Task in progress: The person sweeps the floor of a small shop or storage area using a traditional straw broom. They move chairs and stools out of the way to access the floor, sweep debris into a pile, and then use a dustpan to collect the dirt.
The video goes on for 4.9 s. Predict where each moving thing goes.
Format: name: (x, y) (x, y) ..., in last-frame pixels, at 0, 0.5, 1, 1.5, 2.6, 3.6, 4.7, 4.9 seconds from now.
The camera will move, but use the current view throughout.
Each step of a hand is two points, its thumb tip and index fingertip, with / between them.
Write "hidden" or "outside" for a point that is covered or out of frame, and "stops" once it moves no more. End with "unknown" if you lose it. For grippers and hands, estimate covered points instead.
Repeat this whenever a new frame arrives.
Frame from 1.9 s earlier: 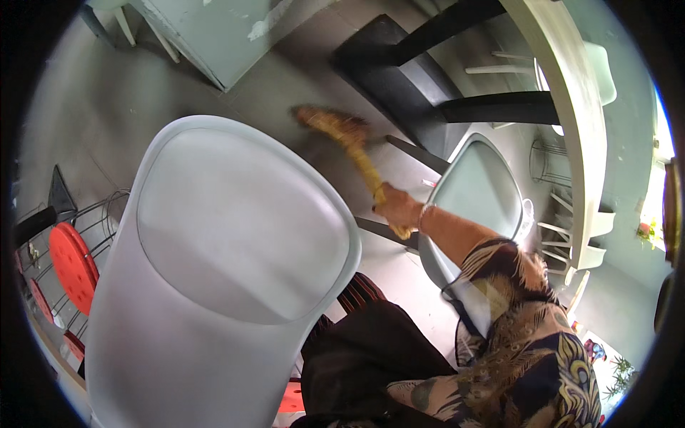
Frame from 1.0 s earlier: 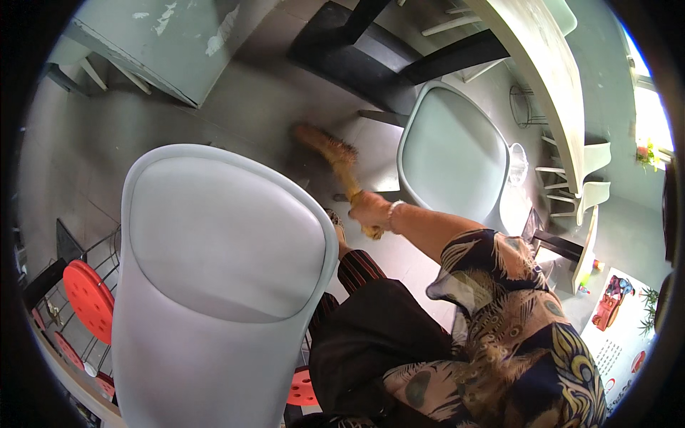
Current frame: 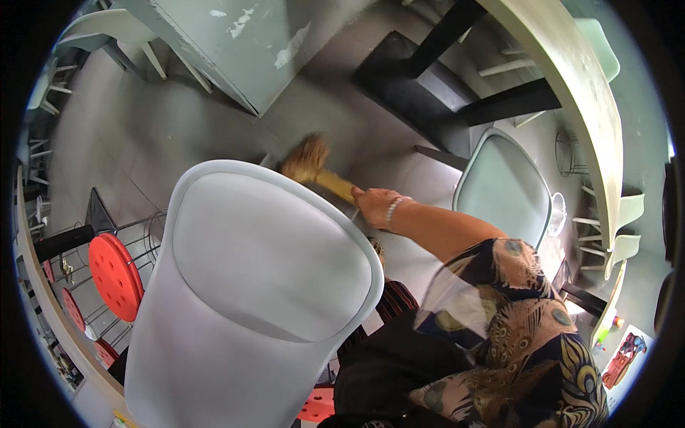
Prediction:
straw broom: (323, 178) (374, 167) (422, 230) (407, 276) (353, 255) (195, 190) (219, 190) (184, 179)
gray plastic chair with padded seat: (255, 294) (253, 281) (251, 286) (260, 203) (354, 99) (331, 72) stops
left hand: outside outside/(196, 419) outside/(180, 414) (53, 330)/(70, 274) (218, 76)/(234, 76) (258, 359)/(236, 364) (228, 350)/(203, 355) (165, 334)/(182, 332)
right hand: (372, 208)/(359, 193) (392, 237)/(404, 214) (409, 304)/(412, 292) (396, 311)/(395, 307) (353, 291)/(369, 266) (261, 232)/(253, 202) (301, 243)/(286, 209) (241, 217)/(228, 187)

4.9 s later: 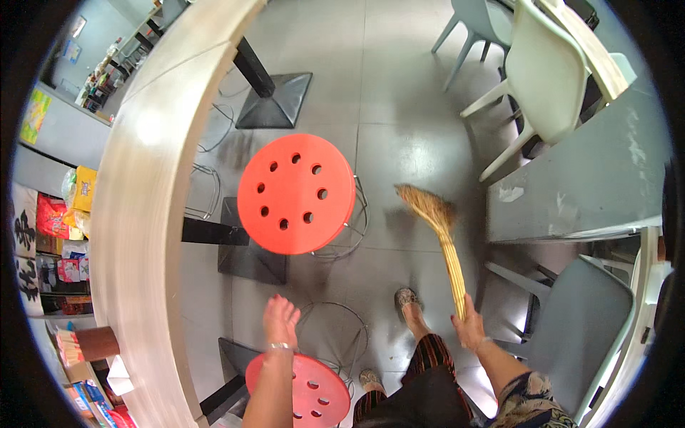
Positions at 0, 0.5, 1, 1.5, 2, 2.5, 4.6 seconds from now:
straw broom: (444, 235) (431, 235) (425, 232) (369, 258) (335, 296) (356, 286) (289, 349)
red round stool with wire legs: (295, 194) (299, 190) (327, 106) stops
red round stool with wire legs: (305, 392) (305, 392) (305, 392) (298, 391) (319, 398) (339, 410) (322, 233)
left hand: (276, 297)/(274, 298) (269, 240)/(271, 243) (307, 173)/(297, 172) (247, 375)/(231, 372) (278, 393)/(276, 399) (303, 409)/(300, 414) outside
right hand: (453, 316)/(467, 289) (450, 314)/(461, 285) (454, 312)/(462, 282) (438, 314)/(427, 284) (409, 327)/(391, 305) (438, 299)/(414, 284) (345, 367)/(331, 357)

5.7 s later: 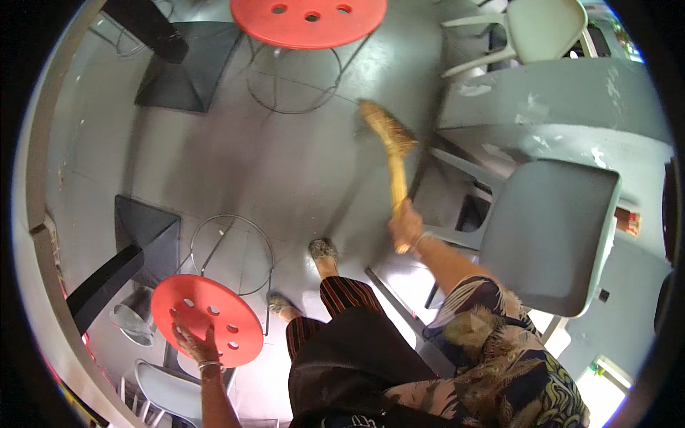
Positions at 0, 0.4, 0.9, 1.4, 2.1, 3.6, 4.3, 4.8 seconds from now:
straw broom: (395, 158) (416, 153) (372, 195) (317, 211) (236, 244) (287, 302) (210, 287) (226, 322)
red round stool with wire legs: (208, 320) (208, 320) (209, 318) (222, 336) (244, 414) (205, 229) (198, 263) (198, 263)
gray plastic chair: (177, 394) (177, 394) (177, 394) (177, 394) (177, 394) (177, 394) (179, 427) outside
left hand: (209, 328)/(176, 313) (186, 323)/(151, 312) (172, 326)/(146, 314) (188, 337)/(192, 322) outside/(206, 418) (173, 222)/(183, 206) outside outside
right hand: (391, 222)/(399, 208) (423, 233)/(436, 207) (374, 282)/(389, 257) (339, 292)/(343, 259) (305, 286)/(291, 270) (332, 378)/(334, 355) (266, 334)/(255, 317) (282, 350)/(269, 335)

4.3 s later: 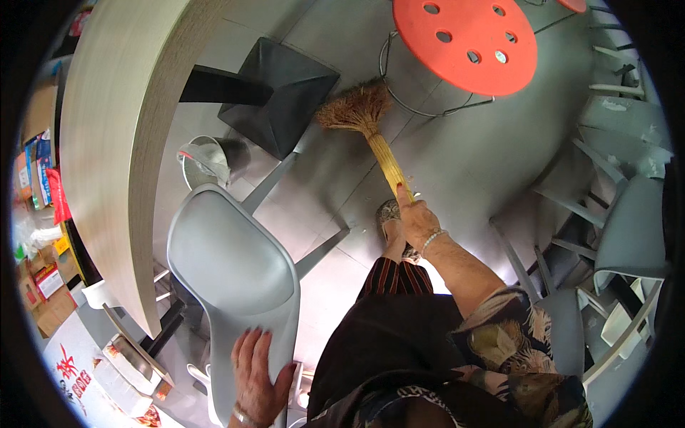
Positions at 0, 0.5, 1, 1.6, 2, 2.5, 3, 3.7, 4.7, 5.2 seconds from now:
straw broom: (371, 134) (374, 180) (397, 245) (388, 286) (415, 268) (391, 291) (420, 292) (458, 308) (464, 351) (396, 357)
gray plastic chair: (238, 284) (236, 292) (239, 310) (234, 290) (213, 312) (251, 348) (296, 331) (327, 325) (341, 311) (341, 311)
left hand: (284, 368)/(265, 338) outside/(259, 411) outside/(257, 416) (250, 420)/(242, 409) (228, 426)/(214, 409) outside outside outside unknown
right hand: (410, 218)/(406, 192) (420, 244)/(414, 220) (415, 324)/(425, 301) (391, 349)/(400, 330) (403, 325)/(412, 308) (382, 349)/(391, 331) (401, 351)/(413, 334) (407, 342)/(426, 334) (426, 358)/(435, 357) (359, 393)/(377, 388)

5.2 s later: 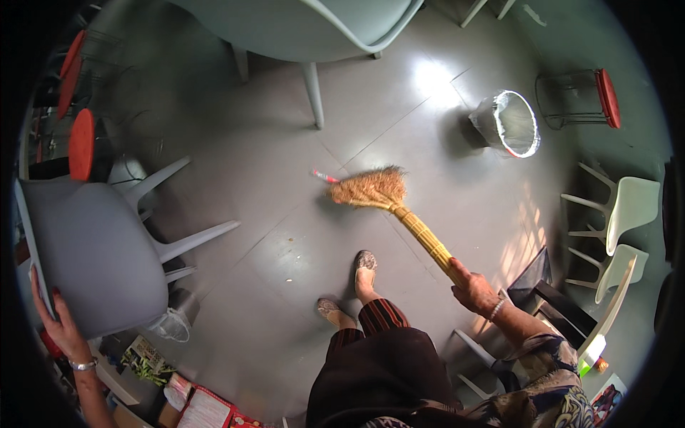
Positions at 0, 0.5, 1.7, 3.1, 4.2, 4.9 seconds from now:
straw broom: (397, 209) (331, 259) (298, 322) (234, 374) (410, 329) (357, 320)
left hand: (53, 295)/(37, 274) (50, 275)/(34, 254) (175, 410)/(158, 400) (125, 372)/(108, 368) (100, 354)/(84, 342) (110, 366)/(95, 356)
right hand: (453, 288)/(454, 254) (364, 337)/(366, 309) (305, 373)/(310, 354) (257, 414)/(259, 398) (381, 375)/(402, 365) (364, 380)/(375, 365)

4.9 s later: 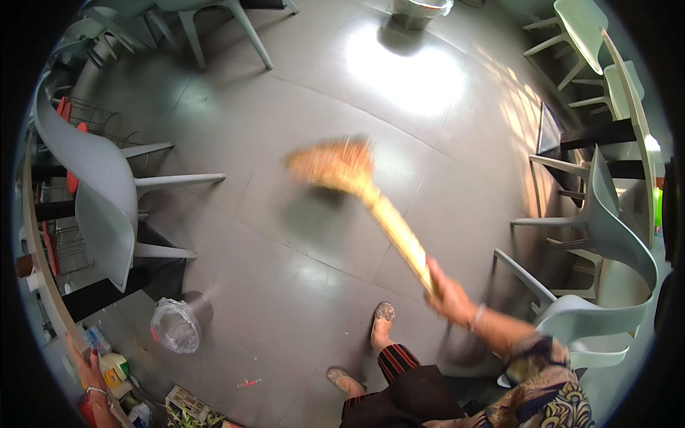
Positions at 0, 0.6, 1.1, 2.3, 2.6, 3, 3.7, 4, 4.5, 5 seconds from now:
straw broom: (369, 194) (295, 366) (283, 166) (296, 390) (296, 367) (373, 270) (459, 141) (482, 108) (422, 297) (416, 283)
left hand: (88, 354)/(68, 333) (90, 353)/(68, 331) (87, 345)/(64, 327) (93, 328)/(67, 314) unknown
right hand: (426, 292)/(429, 255) (361, 395)/(346, 375) (310, 241)/(314, 214) (347, 421)/(346, 395) outside/(344, 410) (382, 375)/(385, 358) (452, 233)/(465, 209) (462, 152)/(471, 147) (385, 354)/(398, 348) (356, 335)/(372, 331)

